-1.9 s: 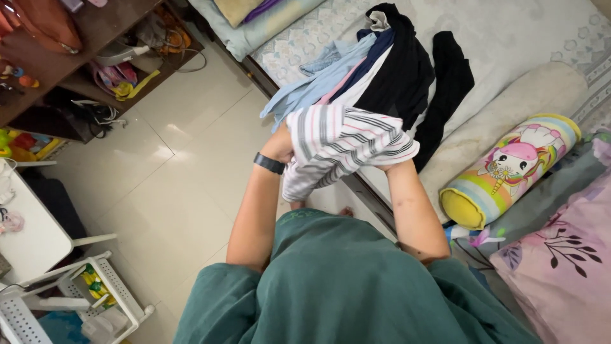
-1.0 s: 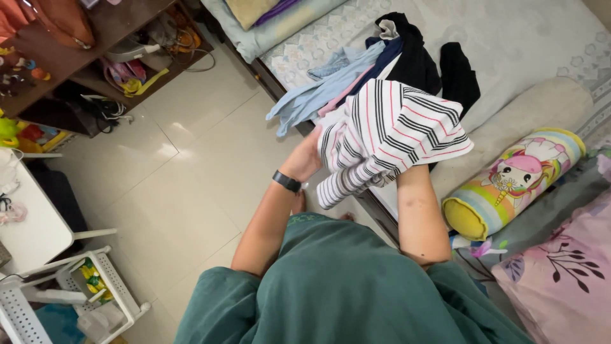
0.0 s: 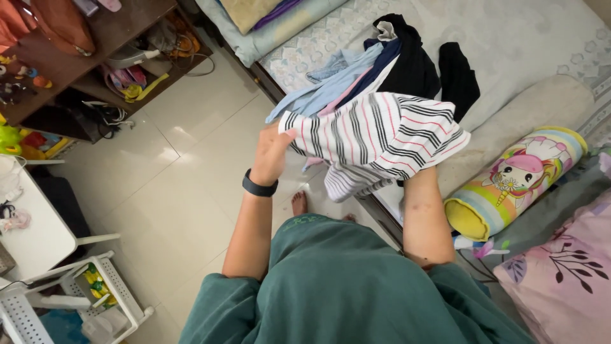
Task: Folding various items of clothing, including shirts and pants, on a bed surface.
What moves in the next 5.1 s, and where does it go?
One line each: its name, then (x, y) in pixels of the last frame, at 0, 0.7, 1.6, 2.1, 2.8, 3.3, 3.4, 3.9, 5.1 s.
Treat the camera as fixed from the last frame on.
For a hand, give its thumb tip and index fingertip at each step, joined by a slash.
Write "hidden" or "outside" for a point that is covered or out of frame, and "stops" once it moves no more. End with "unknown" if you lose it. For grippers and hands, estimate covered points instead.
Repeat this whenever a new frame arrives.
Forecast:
white striped shirt: (374, 140) (360, 140) (369, 157) (351, 147) (322, 122) (313, 120) (307, 116) (314, 125) (300, 126)
left hand: (291, 129)/(300, 134) (274, 113)/(262, 97) (345, 128)/(350, 113) (327, 97)/(334, 88) (291, 79)/(296, 68) (267, 82)/(270, 72) (250, 81)/(252, 72) (265, 87)/(266, 79) (250, 91)/(257, 83)
right hand: (374, 128)/(369, 109) (379, 130)/(368, 114) (356, 144)/(351, 140) (357, 147)/(347, 147) (332, 134)/(337, 129) (338, 128)/(334, 120) (354, 119)/(346, 116) (349, 123)/(339, 129) (326, 148)/(337, 146)

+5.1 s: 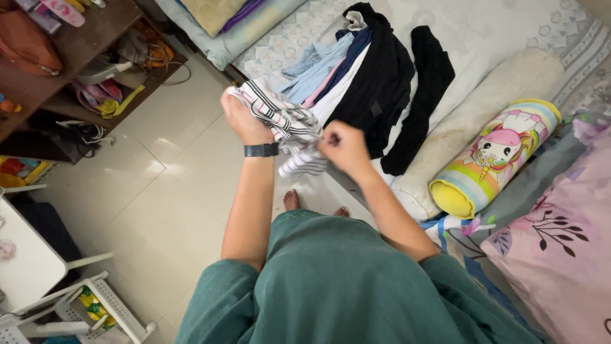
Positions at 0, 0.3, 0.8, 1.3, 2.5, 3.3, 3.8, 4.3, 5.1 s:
white striped shirt: (286, 124) (295, 129) (295, 109) (297, 120) (308, 159) (324, 133) (339, 117) (335, 128) (310, 128)
left hand: (233, 94)/(239, 85) (211, 91)/(210, 85) (189, 83)/(187, 84) (178, 80)/(176, 77) (237, 86)/(243, 75) (303, 101)/(298, 88) (288, 114)/(300, 113) (293, 114)/(297, 115) (263, 108)/(256, 108)
right hand: (314, 144)/(326, 141) (363, 116)/(361, 111) (419, 97)/(415, 96) (402, 112)/(406, 107) (362, 138)/(370, 132) (346, 105)/(351, 94) (372, 90)/(379, 83) (368, 103)/(373, 96) (356, 118)/(362, 112)

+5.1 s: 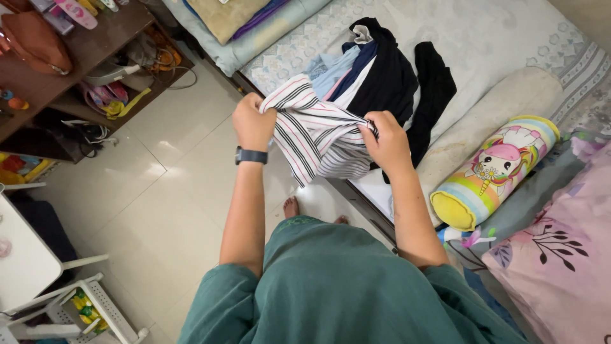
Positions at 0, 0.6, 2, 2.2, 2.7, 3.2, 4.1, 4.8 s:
white striped shirt: (315, 132) (338, 148) (340, 137) (337, 133) (321, 129) (320, 133) (306, 130) (342, 129)
left hand: (270, 110)/(263, 110) (333, 137)/(330, 127) (321, 116)/(330, 107) (323, 104)/(332, 96) (316, 100)/(323, 90) (312, 104)/(315, 90) (302, 92)/(302, 81) (306, 125)/(304, 108)
right hand: (362, 125)/(367, 119) (347, 127)/(353, 119) (366, 126)/(374, 120) (366, 129)/(368, 127) (343, 138)/(354, 125) (364, 139)/(360, 129) (309, 155)/(321, 135) (401, 120)/(403, 111)

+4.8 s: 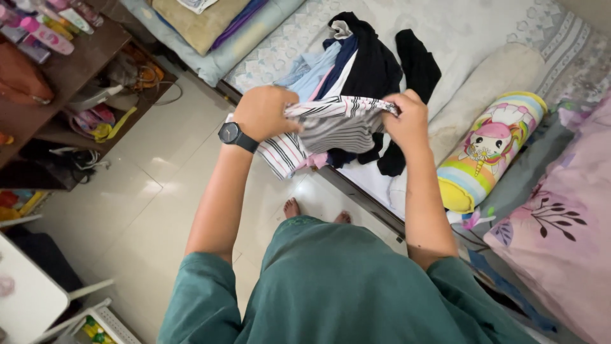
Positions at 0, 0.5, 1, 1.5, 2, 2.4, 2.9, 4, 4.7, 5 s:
white striped shirt: (329, 126) (350, 112) (380, 64) (364, 39) (349, 75) (345, 86) (352, 79) (360, 78) (350, 83) (345, 86)
left hand: (293, 126)/(289, 110) (292, 78)/(298, 63) outside (306, 61)/(315, 54) (338, 125)/(343, 116) (354, 126)/(354, 118) (374, 122)/(373, 109) (384, 99)/(382, 99) (386, 113)/(385, 111) (378, 127)/(380, 125)
right hand: (386, 110)/(388, 100) (405, 131)/(407, 127) (441, 78)/(448, 68) (405, 84)/(399, 74) (375, 132)/(380, 129) (381, 131)/(379, 132) (386, 124)/(388, 122) (390, 120)/(389, 122) (375, 134)/(373, 134) (380, 131)/(380, 133)

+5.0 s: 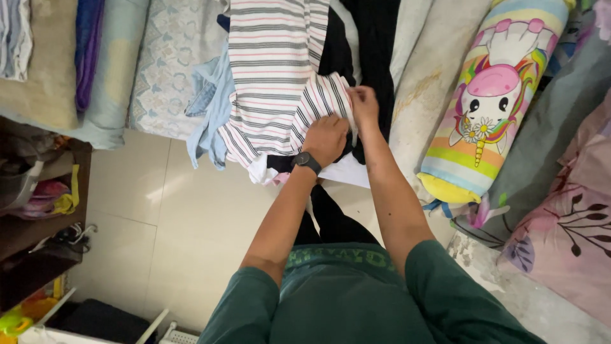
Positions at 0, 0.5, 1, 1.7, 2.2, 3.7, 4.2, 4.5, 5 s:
white striped shirt: (277, 76) (275, 81) (278, 80) (265, 63) (268, 58) (289, 76) (281, 75) (279, 78) (275, 78)
left hand: (344, 133)/(345, 128) (300, 142)/(298, 136) (300, 155)/(303, 147) (313, 87)/(296, 86) (304, 87)/(300, 83) (321, 159)/(307, 122) (298, 135)/(295, 131) (297, 138)/(296, 136) (280, 130)/(282, 134)
right hand: (352, 90)/(354, 90) (331, 96)/(342, 102) (346, 103)/(350, 103) (295, 16)/(300, 27) outside (349, 108)/(352, 98) (291, 121)/(286, 106) (299, 92)/(305, 78) (284, 86)/(291, 76)

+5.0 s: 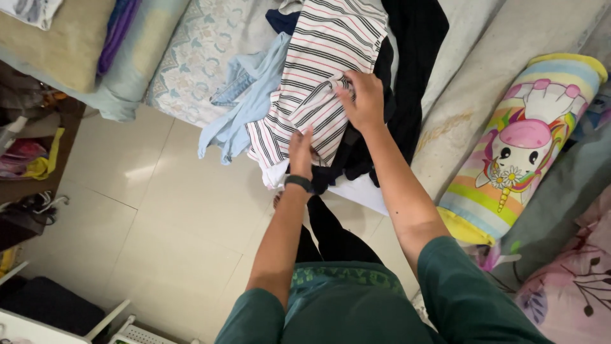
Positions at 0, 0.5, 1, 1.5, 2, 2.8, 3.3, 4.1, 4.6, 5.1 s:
white striped shirt: (323, 76) (319, 78) (325, 80) (325, 86) (305, 121) (320, 113) (326, 90) (321, 94) (322, 90) (327, 89)
left hand: (311, 130)/(310, 134) (294, 129)/(293, 134) (275, 150)/(275, 159) (261, 163)/(260, 159) (244, 205)/(239, 192) (274, 81)/(275, 75) (293, 102)/(281, 98) (283, 108)/(275, 113) (292, 100)/(278, 97) (305, 61)/(300, 73)
right hand: (338, 86)/(346, 78) (339, 71)/(345, 77) (337, 142)/(320, 127) (341, 149)/(315, 131) (329, 192)/(305, 168) (349, 120)/(339, 111) (350, 115)/(349, 104) (348, 137)/(348, 140) (357, 116)/(359, 120) (349, 101)/(358, 84)

